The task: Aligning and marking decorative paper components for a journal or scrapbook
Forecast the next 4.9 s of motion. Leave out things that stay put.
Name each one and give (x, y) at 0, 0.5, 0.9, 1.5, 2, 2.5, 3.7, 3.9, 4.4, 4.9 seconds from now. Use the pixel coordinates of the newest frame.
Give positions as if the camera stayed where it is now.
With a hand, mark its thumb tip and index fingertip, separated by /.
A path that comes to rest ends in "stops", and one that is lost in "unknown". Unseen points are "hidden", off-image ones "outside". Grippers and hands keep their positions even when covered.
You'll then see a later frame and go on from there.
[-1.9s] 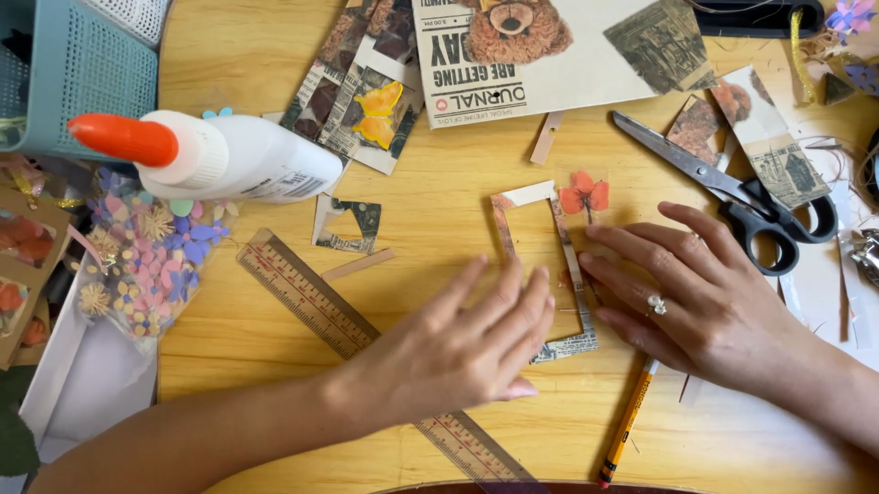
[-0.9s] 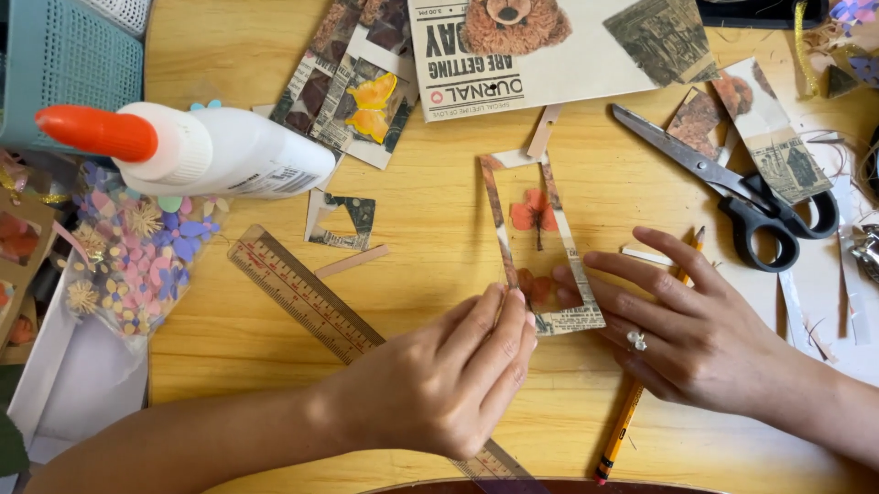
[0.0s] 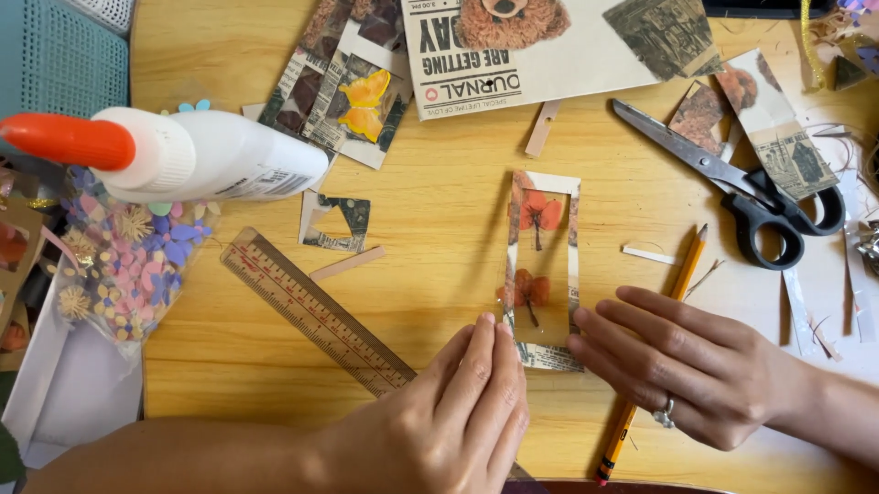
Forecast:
printed paper frame: (544, 270) (571, 250) (569, 266) (548, 285) stops
clear sheet with orange flowers: (532, 251) (532, 251) (543, 263) (540, 280) stops
left hand: (518, 399)/(513, 361) (541, 372)/(505, 341) (515, 354)/(540, 295) (467, 278)/(468, 250) (475, 268)/(479, 227) (528, 409)/(513, 202) (532, 407)/(527, 207) (529, 405)/(529, 211) (542, 421)/(521, 212) (540, 405)/(512, 214)
right hand: (616, 383)/(578, 343) (625, 364)/(611, 333) (634, 377)/(619, 342) (617, 395)/(604, 365) (605, 397)/(594, 363) (600, 403)/(594, 364) (605, 416)/(599, 375) (603, 418)/(595, 376) (597, 420)/(589, 373) (605, 418)/(586, 368)

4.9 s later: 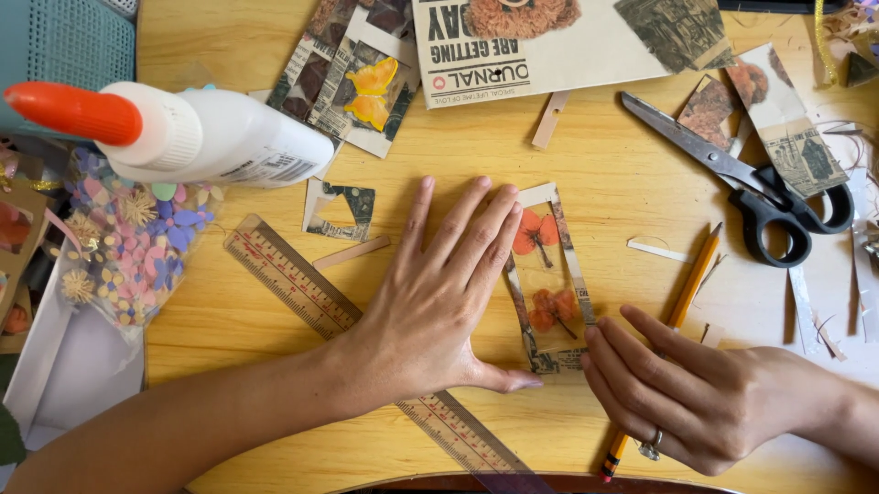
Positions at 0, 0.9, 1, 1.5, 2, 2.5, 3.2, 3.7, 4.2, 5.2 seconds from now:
left hand: (543, 397)/(519, 204) (541, 381)/(520, 205) (541, 381)/(519, 205) (546, 381)/(510, 233) (548, 382)/(502, 234) (548, 378)/(503, 234) (549, 374)/(509, 228) stops
right hand: (609, 410)/(590, 360) (613, 369)/(595, 331) (612, 374)/(589, 331) (605, 369)/(550, 322) (607, 366)/(550, 322) (604, 364)/(550, 321) (630, 344)/(567, 319) (634, 337)/(564, 316) (623, 345)/(551, 317) (611, 346)/(541, 317)

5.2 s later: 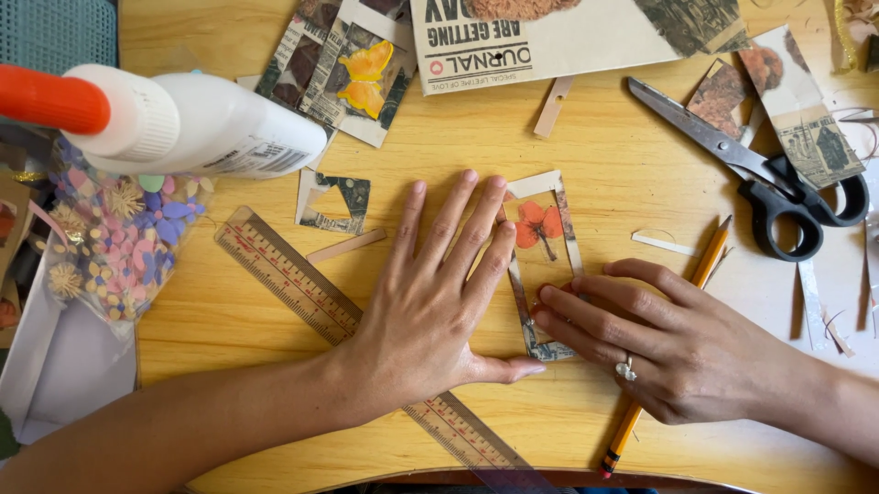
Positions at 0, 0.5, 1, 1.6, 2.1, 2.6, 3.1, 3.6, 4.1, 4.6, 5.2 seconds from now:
left hand: (552, 370)/(510, 220) (551, 372)/(529, 226) (551, 373)/(530, 224) (553, 372)/(531, 225) (551, 373)/(516, 211) (551, 373)/(511, 205) (551, 374)/(513, 206) (547, 379)/(517, 196) (533, 345)/(554, 181) (530, 344)/(537, 183) (526, 346)/(531, 188)
right hand: (614, 343)/(542, 312) (608, 350)/(541, 315) (626, 281)/(570, 236) (604, 299)/(549, 259) (600, 301)/(546, 260) (595, 311)/(547, 261) (594, 329)/(541, 274) stops

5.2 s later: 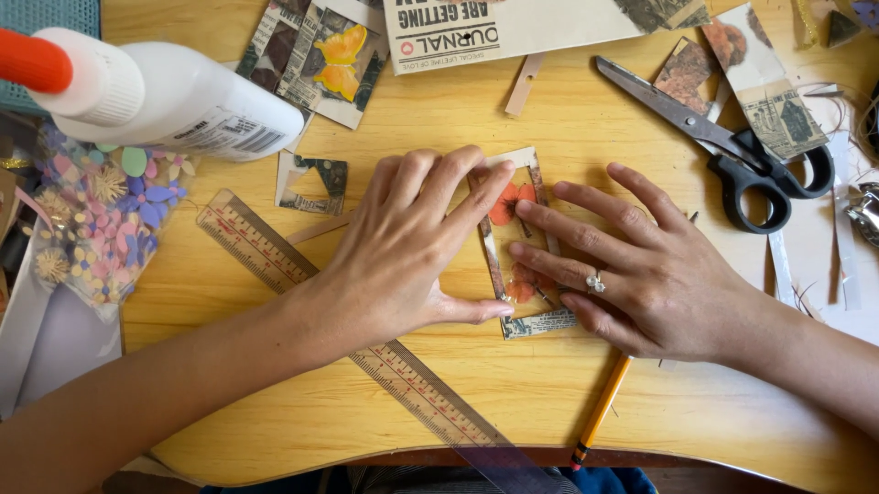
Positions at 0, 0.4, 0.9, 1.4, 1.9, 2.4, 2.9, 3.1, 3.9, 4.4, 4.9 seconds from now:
printed paper frame: (525, 243) (525, 242) (526, 241) (524, 241) (524, 240) (524, 239) (524, 240) (524, 238) (514, 229) stops
left hand: (504, 321)/(501, 161) (512, 341)/(497, 160) (517, 341)/(498, 163) (518, 343)/(492, 158) (517, 341)/(488, 158) (517, 343)/(490, 160) (519, 343)/(488, 159) (516, 340)/(486, 157) (517, 332)/(476, 157) stops
right hand: (563, 303)/(514, 249) (562, 304)/(514, 251) (561, 304)/(514, 249) (561, 306)/(516, 249) (560, 305)/(515, 248) (562, 304)/(514, 248) (569, 298)/(527, 240) (602, 281)/(564, 226) (599, 291)/(549, 253) (597, 297)/(539, 262) (580, 303)/(524, 271)

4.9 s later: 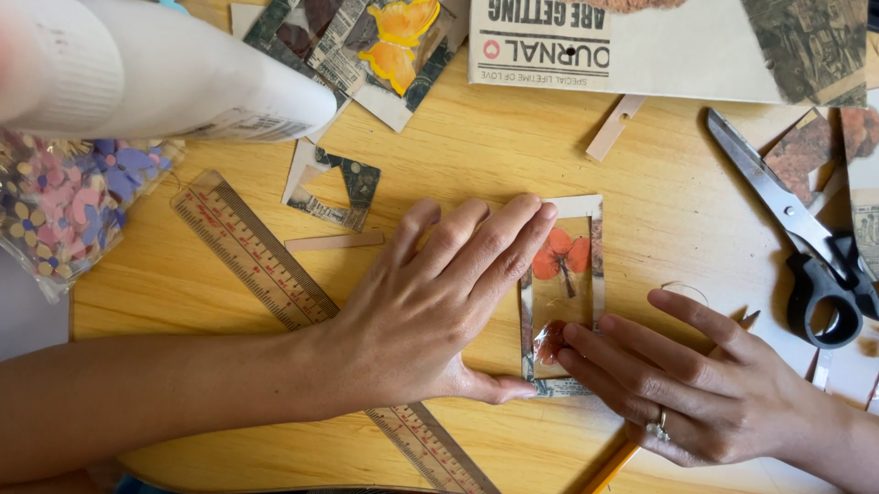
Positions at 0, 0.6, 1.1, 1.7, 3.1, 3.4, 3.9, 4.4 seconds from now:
left hand: (536, 400)/(543, 212) (532, 401)/(556, 224) (533, 399)/(548, 217) (533, 400)/(546, 216) (534, 399)/(545, 216) (536, 404)/(570, 243) stops
right hand: (624, 414)/(562, 351) (626, 413)/(565, 351) (622, 408)/(562, 349) (618, 418)/(554, 358) (625, 432)/(553, 348) (617, 426)/(555, 352) (623, 430)/(557, 371) (637, 436)/(576, 377)

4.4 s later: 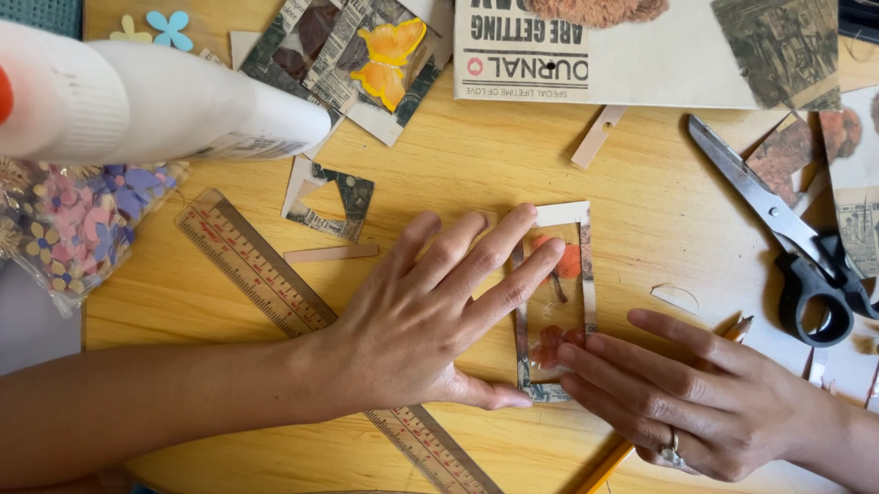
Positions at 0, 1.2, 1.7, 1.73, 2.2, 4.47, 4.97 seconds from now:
yellow pencil: (622, 446) (622, 446) (622, 446) (622, 446) (622, 446) (383, 407) outside
tan paper strip: (331, 252) (331, 252) (331, 252) (331, 252) (331, 252) (305, 243) (417, 380)
left hand: (532, 412)/(552, 246) (524, 402)/(570, 308) (528, 483)/(578, 424) outside/(574, 455) outside unknown
right hand: (626, 434)/(567, 378) (673, 421)/(628, 374) outside outside outside (345, 492)/(349, 435) outside

